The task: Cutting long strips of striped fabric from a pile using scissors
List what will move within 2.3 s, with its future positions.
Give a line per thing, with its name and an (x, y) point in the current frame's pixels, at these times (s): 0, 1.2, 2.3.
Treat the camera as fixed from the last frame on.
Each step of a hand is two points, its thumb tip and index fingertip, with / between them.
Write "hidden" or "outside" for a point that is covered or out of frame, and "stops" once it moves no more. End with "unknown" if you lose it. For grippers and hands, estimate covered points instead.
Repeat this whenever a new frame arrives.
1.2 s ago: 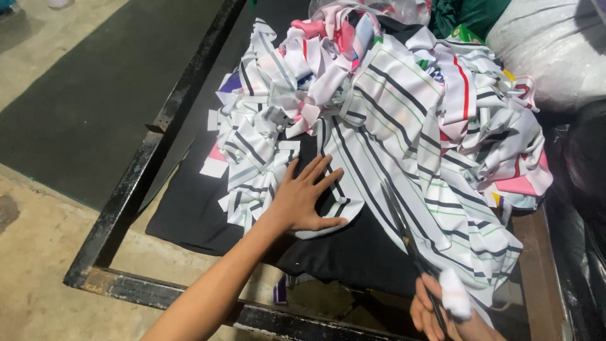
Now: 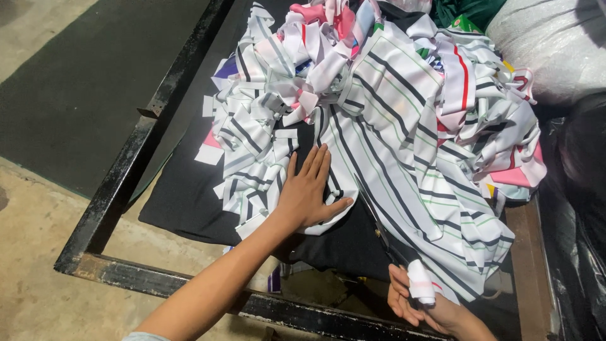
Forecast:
right hand: (397, 276)/(391, 292) (396, 271)/(409, 319) (389, 269)/(411, 309)

